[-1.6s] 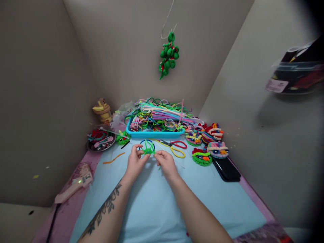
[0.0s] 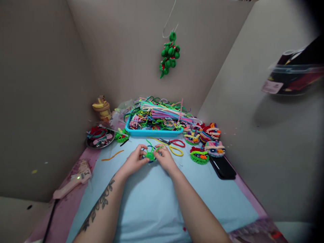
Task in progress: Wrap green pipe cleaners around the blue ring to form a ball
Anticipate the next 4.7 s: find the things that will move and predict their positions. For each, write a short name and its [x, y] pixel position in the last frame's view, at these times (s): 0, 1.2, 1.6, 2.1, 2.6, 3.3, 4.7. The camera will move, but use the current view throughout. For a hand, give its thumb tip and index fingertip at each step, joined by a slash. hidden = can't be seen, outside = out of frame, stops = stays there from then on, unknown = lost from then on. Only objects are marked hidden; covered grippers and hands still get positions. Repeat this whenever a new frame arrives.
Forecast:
blue ring woven with green pipe cleaner: [150, 155] [148, 147] [144, 145] [147, 148] [149, 150] [149, 153] [152, 154]
left hand: [149, 160]/[148, 150] [149, 150]/[143, 144] [145, 147]/[138, 144] [149, 150]/[143, 145] [150, 157]/[147, 147] [151, 156]/[146, 147] [150, 162]/[150, 153]
right hand: [154, 152]/[154, 155] [155, 145]/[154, 148] [149, 161]/[147, 150] [153, 153]/[149, 149] [154, 154]/[152, 154] [155, 158]/[151, 158] [150, 160]/[155, 160]

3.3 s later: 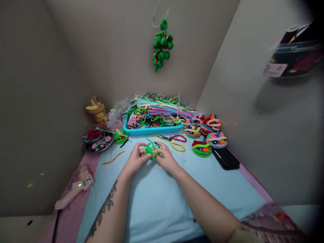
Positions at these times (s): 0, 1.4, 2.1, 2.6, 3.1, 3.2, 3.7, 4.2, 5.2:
blue ring woven with green pipe cleaner: [150, 152] [153, 153] [152, 157] [157, 149] [153, 151] stops
left hand: [152, 155]/[146, 146] [152, 161]/[152, 152] [154, 164]/[151, 153] [154, 154]/[147, 143] [157, 156]/[148, 142] [155, 154]/[146, 141] [153, 151]/[145, 143] [153, 152]/[147, 144] [153, 154]/[147, 146]
right hand: [157, 156]/[153, 157] [152, 159]/[157, 158] [156, 153]/[156, 153] [162, 146]/[159, 148] [157, 148]/[158, 154] [157, 148]/[157, 152] [155, 152]/[150, 148] [157, 152]/[151, 149] [154, 155]/[154, 154]

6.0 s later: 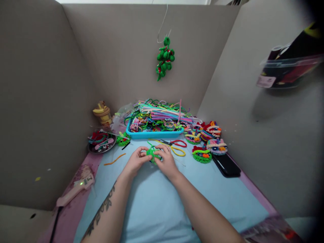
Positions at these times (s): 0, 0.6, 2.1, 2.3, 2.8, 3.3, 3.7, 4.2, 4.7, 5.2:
left hand: [153, 157]/[148, 151] [152, 158]/[148, 152] [154, 161]/[150, 150] [148, 151]/[143, 145] [153, 153]/[146, 146] [151, 152]/[144, 146] [150, 152]/[144, 147] [151, 153]/[144, 147] [154, 156]/[148, 150] [153, 155]/[147, 149]
right hand: [155, 157]/[153, 155] [155, 156]/[153, 157] [156, 155]/[155, 157] [160, 150]/[159, 153] [160, 151]/[159, 149] [156, 157]/[151, 150] [157, 155]/[152, 150] [156, 155]/[152, 151] [156, 155]/[156, 158] [157, 157]/[156, 156]

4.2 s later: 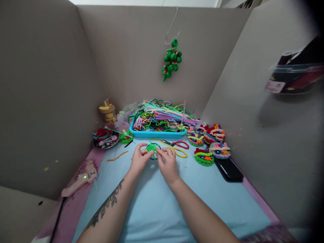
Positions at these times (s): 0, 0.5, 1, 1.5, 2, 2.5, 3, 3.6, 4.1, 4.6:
left hand: [153, 151]/[147, 146] [156, 155]/[150, 148] [155, 154]/[149, 148] [156, 154]/[150, 149] [156, 153]/[148, 149] [158, 157]/[152, 151] [157, 158]/[153, 149] [158, 154]/[150, 144] [153, 151]/[147, 144] [156, 153]/[149, 145]
right hand: [159, 154]/[155, 150] [158, 154]/[158, 157] [159, 156]/[158, 155] [157, 154]/[158, 155] [158, 154]/[158, 152] [161, 152]/[161, 152] [159, 152]/[159, 155] [159, 151]/[160, 156] [161, 154]/[156, 150] [160, 152]/[158, 152]

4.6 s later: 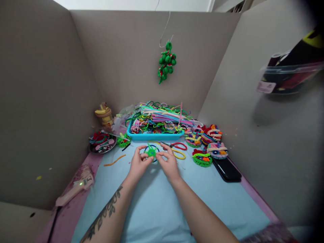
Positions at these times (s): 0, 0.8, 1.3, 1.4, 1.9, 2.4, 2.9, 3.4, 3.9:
blue ring woven with green pipe cleaner: [151, 153] [152, 153] [151, 154] [151, 155] [147, 165] stops
left hand: [153, 156]/[147, 148] [154, 158]/[147, 148] [151, 154]/[145, 147] [150, 154]/[144, 147] [144, 157]/[144, 154] [145, 157]/[145, 155] [146, 157]/[146, 155] stops
right hand: [157, 155]/[156, 155] [157, 155]/[157, 157] [158, 154]/[156, 153] [161, 153]/[159, 150] [164, 155]/[162, 155] [156, 149]/[153, 150] [144, 134]/[142, 134] [135, 134]/[133, 133] [145, 130]/[143, 126]

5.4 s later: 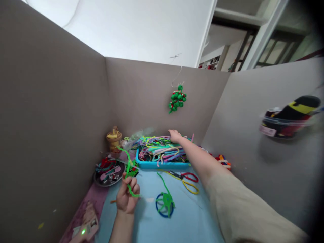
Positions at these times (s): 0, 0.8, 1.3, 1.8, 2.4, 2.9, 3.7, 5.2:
long bent green pipe cleaner: [129, 169] [130, 168] [131, 169] [130, 168] [131, 170] [132, 168] [133, 168] [151, 179]
bunch of multicolored pipe cleaners: [165, 146] [169, 133] [163, 148] [160, 147] [160, 147] [165, 147] stops
lime green pipe cleaner: hidden hidden [150, 168] [150, 168] [150, 168] [153, 172] [163, 174] hidden
left hand: [126, 180]/[125, 174] [129, 175]/[129, 172] [130, 175]/[128, 172] [130, 175]/[128, 172] [131, 175]/[129, 171] [132, 175]/[130, 171] [133, 175]/[131, 171] [153, 180]/[149, 173]
right hand: [171, 138]/[168, 131] [174, 128]/[171, 122] [179, 155]/[169, 142] [170, 148]/[169, 145] [170, 153]/[168, 144] [166, 168]/[157, 164] [164, 178]/[161, 176] [163, 191]/[160, 190]

